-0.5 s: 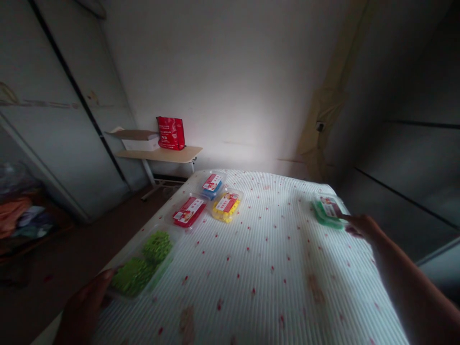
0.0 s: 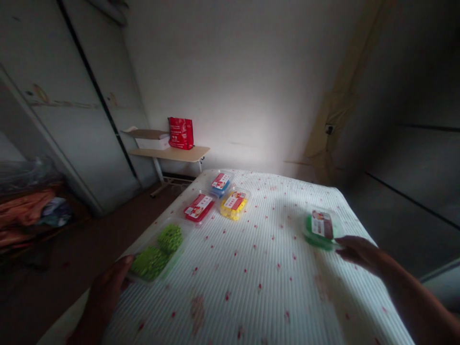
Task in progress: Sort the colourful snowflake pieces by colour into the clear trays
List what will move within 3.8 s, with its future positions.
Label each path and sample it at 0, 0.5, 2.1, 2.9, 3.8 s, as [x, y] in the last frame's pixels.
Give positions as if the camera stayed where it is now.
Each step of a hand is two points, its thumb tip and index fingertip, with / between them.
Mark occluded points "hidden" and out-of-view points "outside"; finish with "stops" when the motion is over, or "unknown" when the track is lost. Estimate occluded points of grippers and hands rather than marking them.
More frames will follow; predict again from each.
labelled clear box of green pieces: [321, 229] [237, 255] [211, 241] stops
left hand: [130, 260]/[133, 260] [131, 259]/[136, 262] [129, 256]/[131, 270] [127, 258]/[134, 265] [166, 277]/[165, 260]
right hand: [334, 239]/[334, 245] [251, 269]/[254, 276] [343, 264]/[339, 263] [343, 263]/[340, 263] [338, 257]/[333, 257]

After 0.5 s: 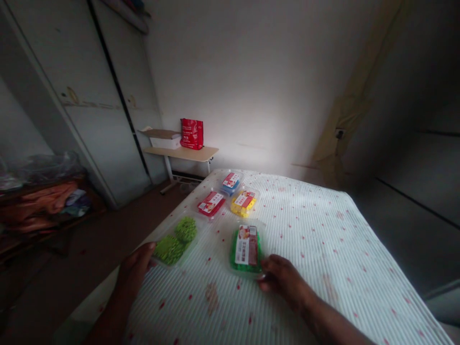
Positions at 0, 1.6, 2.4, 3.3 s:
labelled clear box of green pieces: [248, 248] [223, 234] stops
left hand: [154, 244]/[156, 249] [151, 242]/[152, 256] [150, 244]/[155, 251] [188, 260]/[187, 245]
right hand: [262, 261]/[264, 269] [351, 265]/[347, 264] [351, 264]/[348, 264] [346, 258]/[341, 258]

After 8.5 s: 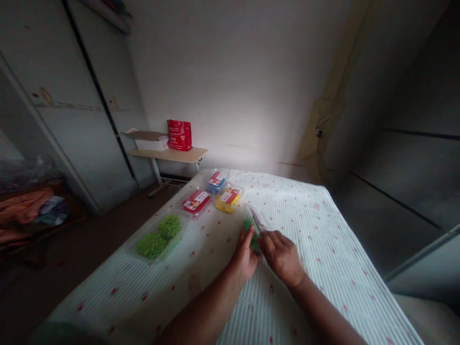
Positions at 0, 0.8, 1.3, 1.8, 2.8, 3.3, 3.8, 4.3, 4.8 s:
left hand: [251, 226]/[255, 224] [251, 231]/[245, 221] [254, 231]/[245, 222] [252, 230]/[244, 222] [248, 225]/[252, 222] [255, 235]/[248, 220] [237, 224]/[236, 213] [258, 238]/[239, 215] [264, 243]/[244, 217]
right hand: [263, 239]/[261, 238] [256, 234]/[259, 237] [260, 233]/[262, 239] [260, 231]/[263, 236] [270, 242]/[265, 243] [257, 252]/[260, 223] [277, 232]/[268, 226] [263, 239]/[259, 231] [265, 240]/[262, 241]

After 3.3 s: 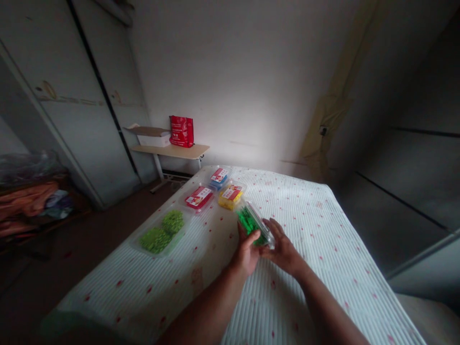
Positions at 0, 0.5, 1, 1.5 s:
left hand: [259, 231]/[252, 217] [241, 220]/[239, 209] [262, 234]/[242, 212] [267, 239]/[248, 214]
right hand: [260, 248]/[264, 220] [281, 229]/[271, 223] [267, 236]/[263, 228] [269, 237]/[266, 237]

